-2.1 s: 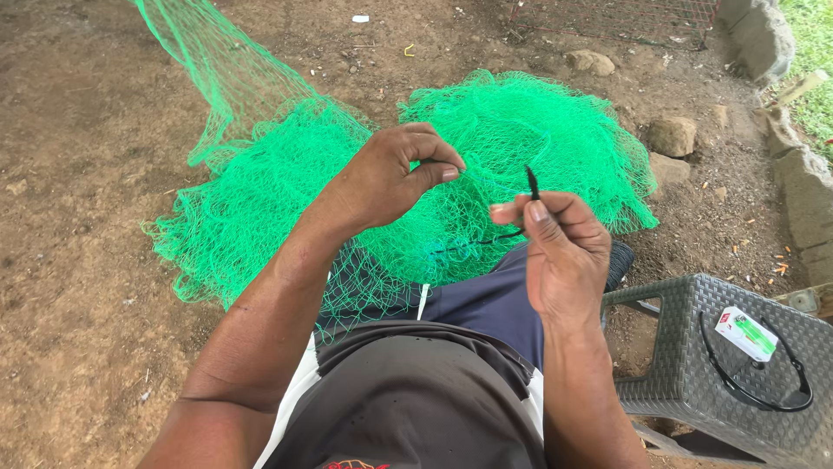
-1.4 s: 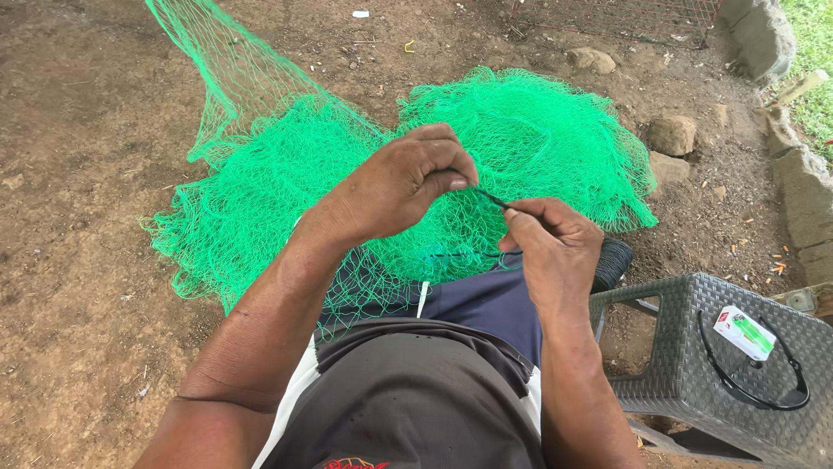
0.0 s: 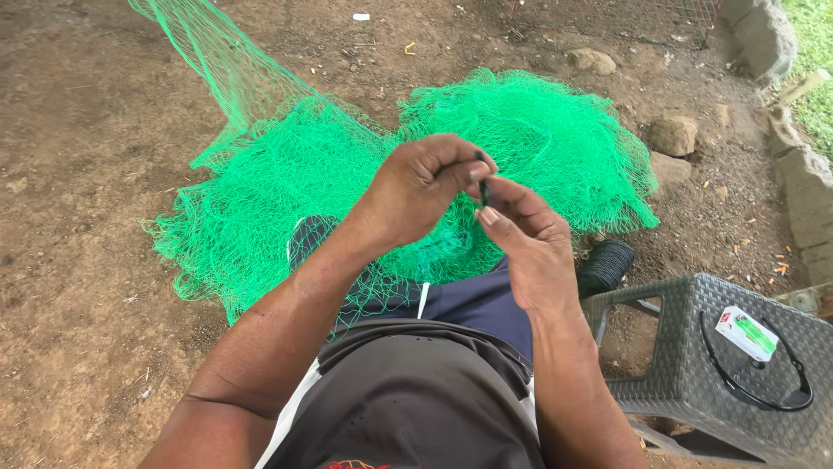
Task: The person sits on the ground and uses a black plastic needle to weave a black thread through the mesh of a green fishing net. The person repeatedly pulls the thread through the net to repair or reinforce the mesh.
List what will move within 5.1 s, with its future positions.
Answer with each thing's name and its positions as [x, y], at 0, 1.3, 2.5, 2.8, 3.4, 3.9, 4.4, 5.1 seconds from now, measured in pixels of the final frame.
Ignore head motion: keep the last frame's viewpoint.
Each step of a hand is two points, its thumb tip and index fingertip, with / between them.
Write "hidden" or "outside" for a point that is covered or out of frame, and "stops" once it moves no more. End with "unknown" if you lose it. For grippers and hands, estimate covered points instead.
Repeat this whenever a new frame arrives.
green fishing net: [419, 258] [411, 247] [418, 261] [409, 247] stops
black cord with needle tip: [484, 193] [500, 203] [493, 199] [538, 187] [558, 177] [493, 210] [486, 191] [524, 191]
left hand: [480, 170]/[485, 170] [461, 189]/[470, 190] [496, 182]/[499, 183] [471, 193]/[478, 186] [467, 190]/[466, 184] [475, 182]/[483, 173] [475, 159]/[475, 160] [473, 185]/[480, 174]
right hand: [490, 216]/[492, 188] [512, 215]/[509, 208] [495, 209]/[493, 196] [538, 208]/[535, 198] [558, 191]/[559, 186] [501, 222]/[497, 211] [500, 216]/[493, 206] [517, 211]/[510, 202]

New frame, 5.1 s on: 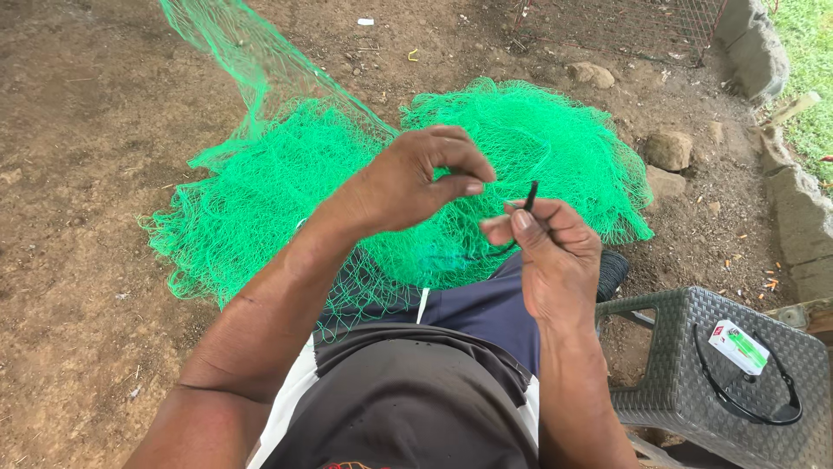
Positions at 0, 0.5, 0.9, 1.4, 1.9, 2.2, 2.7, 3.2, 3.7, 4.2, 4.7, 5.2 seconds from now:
green fishing net: [410, 248] [408, 240] [407, 248] [412, 258] [413, 260] [412, 252] [405, 234] [410, 247] [412, 241] [415, 257] [401, 226] [398, 226]
black cord with needle tip: [530, 198] [524, 189] [484, 208] [498, 204] [488, 198] [509, 189] [537, 178] [489, 192] [483, 180] [491, 189] [524, 178] [533, 169]
left hand: [481, 191]/[487, 180] [470, 175]/[477, 168] [485, 181]/[495, 174] [494, 197]/[498, 190] [493, 172]/[494, 174] [493, 181]/[496, 174] [472, 162]/[465, 158] [490, 177]/[496, 173] [472, 142]/[482, 140] [493, 172]/[500, 172] [457, 148]/[458, 143] [457, 150]/[453, 145]
right hand: [523, 217]/[516, 208] [522, 205]/[515, 204] [491, 221]/[486, 212] [498, 216]/[491, 210] [505, 215]/[507, 187] [517, 209]/[509, 199] [541, 201]/[533, 196] [505, 205]/[497, 202] [507, 217]/[502, 204] [493, 200]/[488, 179] [519, 195]/[513, 186] [527, 190]/[520, 187]

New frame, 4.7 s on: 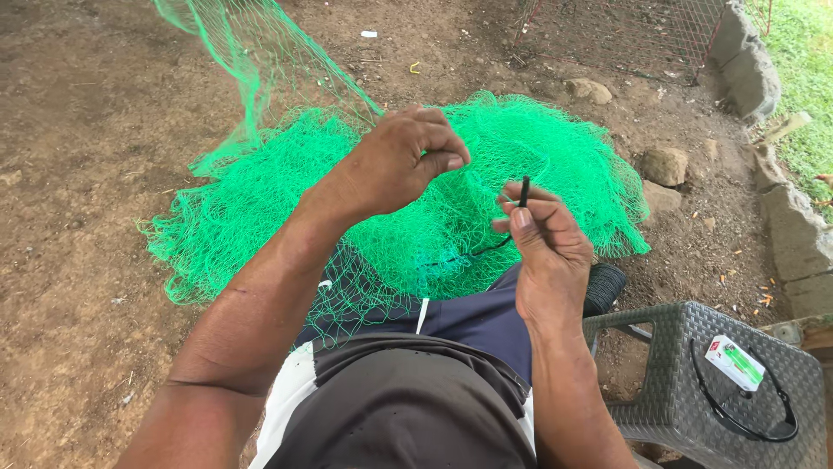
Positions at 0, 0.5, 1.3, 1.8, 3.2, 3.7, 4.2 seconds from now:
green fishing net: [404, 238] [401, 239] [405, 243] [406, 234] [420, 234] [426, 250] [418, 236]
black cord with needle tip: [525, 194] [533, 185] [549, 185] [582, 189] [550, 195] [542, 193] [525, 176]
left hand: [459, 164]/[460, 159] [460, 166]/[456, 160] [484, 196]/[480, 188] [469, 172]/[466, 165] [529, 182]/[525, 172] [535, 196]/[550, 188] [535, 158]/[534, 156]
right hand: [519, 211]/[514, 201] [527, 205]/[521, 202] [543, 205]/[535, 198] [575, 209]/[563, 207] [560, 211]/[554, 204] [552, 206]/[546, 195] [550, 213]/[544, 193]

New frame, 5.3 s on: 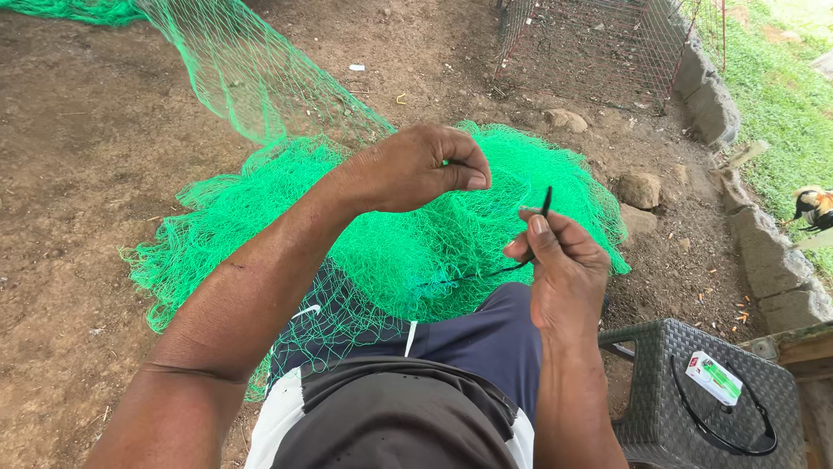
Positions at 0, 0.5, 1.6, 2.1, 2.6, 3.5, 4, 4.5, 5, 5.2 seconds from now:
green fishing net: [397, 248] [399, 251] [401, 261] [401, 276] [390, 250] [412, 265] [420, 275] [419, 266] [409, 266] [404, 254]
black cord with needle tip: [545, 205] [523, 201] [478, 200] [490, 205] [568, 216] [563, 203] [505, 211] [483, 203] [519, 194] [534, 191]
left hand: [479, 186]/[478, 180] [473, 194]/[481, 189] [469, 176]/[469, 177] [491, 196]/[490, 195] [471, 180]/[472, 173] [489, 207]/[486, 200] [501, 211]/[519, 196] [480, 151]/[480, 157] [497, 186]/[492, 181] [467, 193]/[469, 191]
right hand: [538, 222]/[529, 215] [522, 217]/[516, 211] [502, 223]/[493, 216] [489, 209]/[486, 201] [561, 237]/[561, 223] [562, 217]/[550, 208] [514, 224]/[505, 218] [518, 240]/[501, 229] [513, 217]/[507, 207] [527, 220]/[520, 214]

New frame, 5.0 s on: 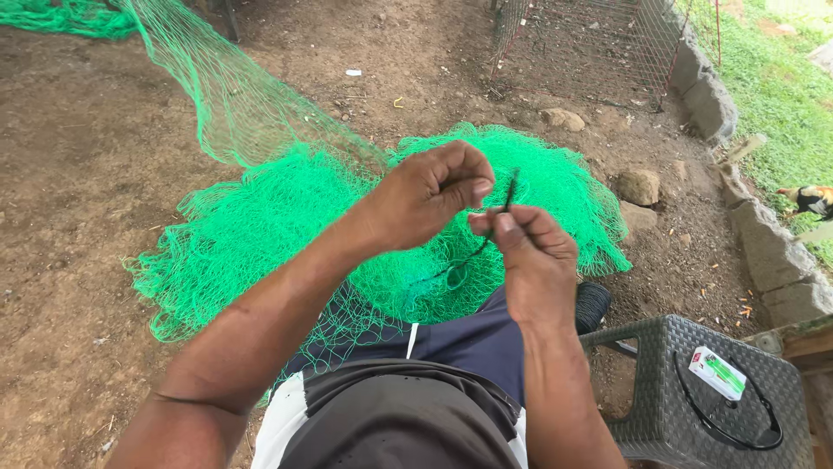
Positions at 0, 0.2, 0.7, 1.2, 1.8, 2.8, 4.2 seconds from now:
green fishing net: [401, 271] [396, 259] [394, 264] [398, 263] [406, 274] [388, 254] [415, 244]
black cord with needle tip: [509, 195] [524, 192] [499, 202] [475, 207] [480, 213] [516, 188] [465, 199]
left hand: [486, 188]/[481, 183] [458, 196]/[459, 193] [476, 194]/[474, 188] [475, 180]/[482, 174] [478, 199]/[482, 194] [454, 193]/[460, 185] [432, 203]/[433, 195]
right hand: [504, 218]/[498, 209] [518, 221]/[511, 215] [505, 215]/[497, 208] [493, 223]/[485, 216] [488, 220]/[475, 215] [506, 215]/[504, 208] [472, 216]/[469, 205]

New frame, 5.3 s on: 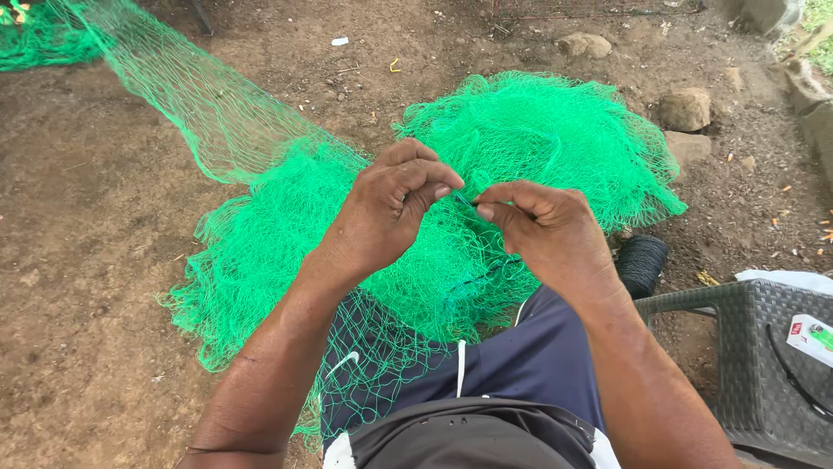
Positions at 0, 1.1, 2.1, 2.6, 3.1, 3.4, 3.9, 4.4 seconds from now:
green fishing net: [432, 254] [338, 227] [434, 272] [443, 269] [443, 270] [391, 214] [408, 210] [446, 272]
black cord with needle tip: [474, 203] [465, 220] [556, 186] [541, 190] [479, 232] [485, 226] [464, 249] [520, 213]
left hand: [446, 188]/[454, 182] [458, 208]/[467, 195] [456, 225]/[460, 219] [460, 230]/[451, 223] [461, 208]/[467, 210] [477, 237]/[486, 221] [460, 241]/[470, 239] [444, 247]/[447, 241]
right hand: [482, 210]/[479, 204] [464, 233]/[463, 196] [553, 212]/[547, 203] [548, 207]/[542, 200] [489, 238]/[482, 232] [497, 233]/[491, 229] [472, 258]/[468, 244] [530, 237]/[521, 236]

